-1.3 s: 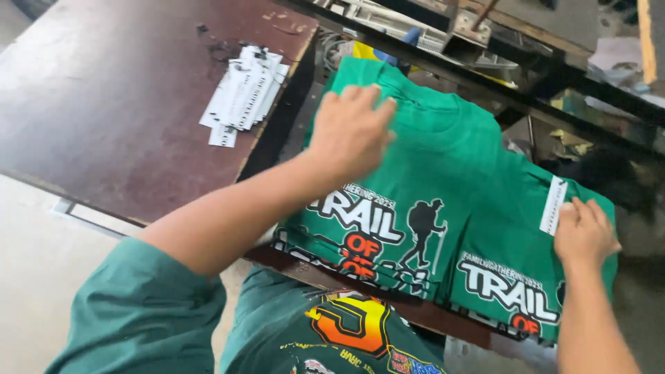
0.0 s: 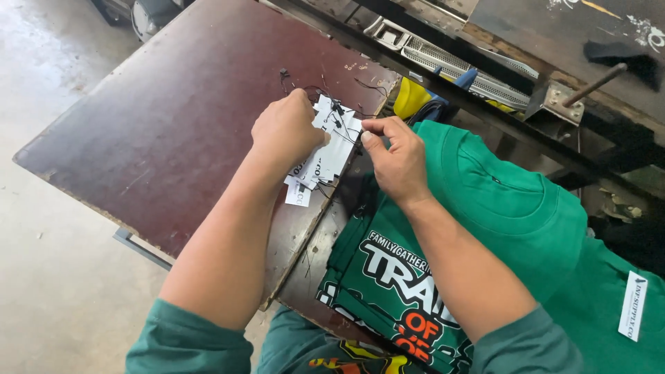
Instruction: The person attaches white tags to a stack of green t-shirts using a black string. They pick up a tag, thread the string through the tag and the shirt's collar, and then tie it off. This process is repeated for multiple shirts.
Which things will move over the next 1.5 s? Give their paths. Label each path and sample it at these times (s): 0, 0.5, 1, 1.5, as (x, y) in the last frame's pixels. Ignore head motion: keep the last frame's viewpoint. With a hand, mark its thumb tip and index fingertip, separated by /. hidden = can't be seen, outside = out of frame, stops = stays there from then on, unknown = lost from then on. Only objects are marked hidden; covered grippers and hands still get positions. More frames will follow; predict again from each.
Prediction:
white tag with black string: hidden (301, 150) (300, 140) (304, 127)
left hand: (317, 136)/(308, 119) (305, 132)/(306, 121) (300, 122)/(303, 120) (301, 103)/(309, 99)

